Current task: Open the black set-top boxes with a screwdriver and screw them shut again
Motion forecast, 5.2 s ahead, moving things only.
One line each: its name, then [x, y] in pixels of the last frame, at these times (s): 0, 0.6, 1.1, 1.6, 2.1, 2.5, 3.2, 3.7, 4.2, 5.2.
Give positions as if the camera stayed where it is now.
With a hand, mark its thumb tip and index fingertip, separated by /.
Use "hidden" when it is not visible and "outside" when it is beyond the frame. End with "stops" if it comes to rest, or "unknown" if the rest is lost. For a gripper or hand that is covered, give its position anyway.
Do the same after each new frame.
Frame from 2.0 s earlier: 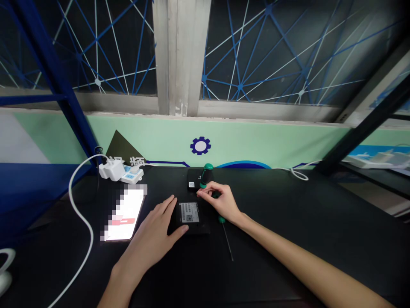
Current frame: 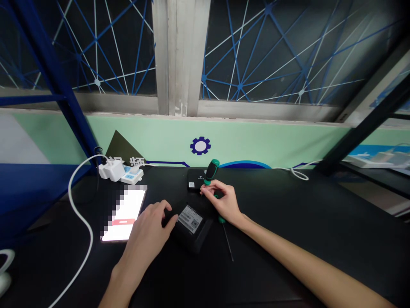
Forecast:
black set-top box: [190, 222] [187, 215] stops
left hand: [173, 215]/[170, 214] [174, 216]/[171, 200] stops
right hand: [202, 189]/[205, 192] [201, 191]/[206, 196] [200, 195]/[204, 199] [199, 195]/[203, 200] [198, 194]/[204, 198] [199, 194]/[202, 198] [200, 193]/[204, 200] [201, 192]/[200, 198] stops

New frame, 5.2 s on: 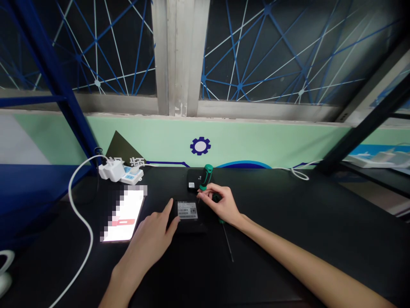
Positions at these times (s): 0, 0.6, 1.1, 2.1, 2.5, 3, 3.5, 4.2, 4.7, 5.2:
green and black screwdriver: [203, 187] [203, 186] [203, 187] [203, 187] [202, 187] [203, 187] [201, 188] [209, 185] [218, 197] [215, 205]
right hand: [199, 194]/[200, 196] [199, 194]/[201, 199] [201, 193]/[198, 198] [198, 194]/[201, 201] [200, 194]/[198, 200] [199, 195]/[202, 200] [200, 194]/[199, 198] [203, 192]/[205, 191] [217, 177]/[216, 174] [208, 185]/[211, 182]

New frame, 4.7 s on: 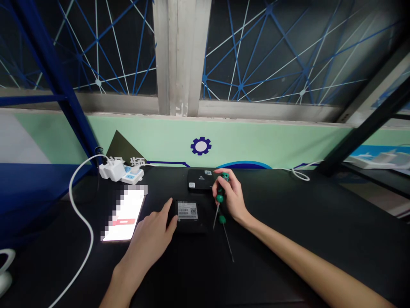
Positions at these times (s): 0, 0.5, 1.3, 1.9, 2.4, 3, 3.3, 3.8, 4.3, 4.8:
black set-top box: [188, 214] [186, 213] [185, 213] [186, 213] [186, 213] [186, 213] [187, 204] [187, 200] [186, 201] [183, 211]
green and black screwdriver: [220, 198] [216, 205] [214, 217] [215, 220] [224, 243] stops
left hand: [174, 215]/[170, 198] [172, 214]/[167, 202] [171, 213]/[167, 201] [171, 214]/[167, 202] [173, 213]/[170, 208] [171, 212]/[170, 207] [170, 204]/[172, 195] [167, 200]/[172, 189] [165, 200]/[172, 194] [166, 200]/[169, 198]
right hand: [218, 177]/[216, 174] [209, 185]/[211, 182] [203, 196]/[204, 196] [208, 199]/[206, 199] [199, 203]/[198, 197] [196, 235]/[190, 191] [195, 226]/[192, 180] [196, 212]/[194, 184] [202, 204]/[195, 196] [197, 234]/[189, 217]

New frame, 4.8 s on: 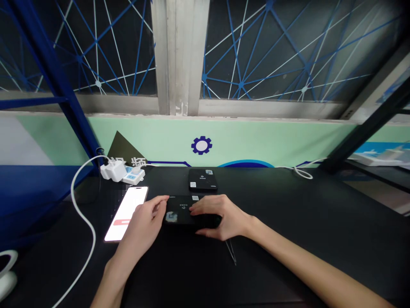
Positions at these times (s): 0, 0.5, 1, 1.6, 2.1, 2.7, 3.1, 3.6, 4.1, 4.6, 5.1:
black set-top box: [184, 210] [183, 211] [183, 211] [181, 214] [181, 214] [180, 214] [177, 213] [176, 209] [177, 205] [172, 197] [172, 184]
left hand: [167, 200]/[171, 198] [168, 209]/[170, 195] [172, 211]/[172, 197] [169, 209]/[166, 201] [172, 214]/[163, 193] [176, 217]/[162, 203] [172, 211]/[154, 213] [166, 206]/[154, 219] [162, 206]/[156, 214] [155, 204]/[159, 202] [160, 205]/[165, 204]
right hand: [199, 234]/[190, 217] [197, 234]/[190, 224] [198, 229]/[191, 220] [196, 236]/[190, 215] [201, 239]/[186, 211] [201, 226]/[189, 210] [200, 212]/[194, 209] [196, 219]/[193, 213] [193, 226]/[187, 215] [188, 223]/[180, 202] [182, 208]/[179, 187]

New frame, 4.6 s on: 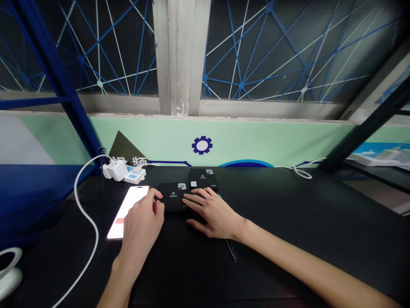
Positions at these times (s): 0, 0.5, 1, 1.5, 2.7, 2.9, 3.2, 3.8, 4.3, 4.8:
black set-top box: [174, 196] [173, 183] [172, 179] stops
black set-top box: [203, 178] [203, 178] [203, 178] [203, 178] [203, 178] [203, 178] [203, 178] [205, 182] [204, 200] [195, 213]
green and black screwdriver: [227, 243] [227, 243] [227, 243] [227, 243] [235, 212] [234, 213] [235, 213] [243, 229] stops
green and black screwdriver: [231, 243] [231, 243] [231, 243] [231, 243] [242, 213] [241, 214] [242, 215] [247, 229] stops
left hand: [156, 203]/[160, 201] [161, 204]/[166, 202] [162, 207]/[167, 205] [170, 208]/[174, 206] [172, 207]/[173, 205] [173, 206]/[173, 205] [172, 206]/[172, 204] [172, 206]/[172, 204] [171, 206]/[172, 204] [175, 207]/[174, 196]
right hand: [189, 221]/[181, 201] [183, 206]/[180, 186] [180, 200]/[179, 181] [196, 197]/[195, 185] [224, 196]/[227, 191] [223, 197]/[228, 190] [218, 193]/[222, 185] [210, 201]/[205, 187] [213, 210]/[208, 215] [210, 227]/[201, 231]

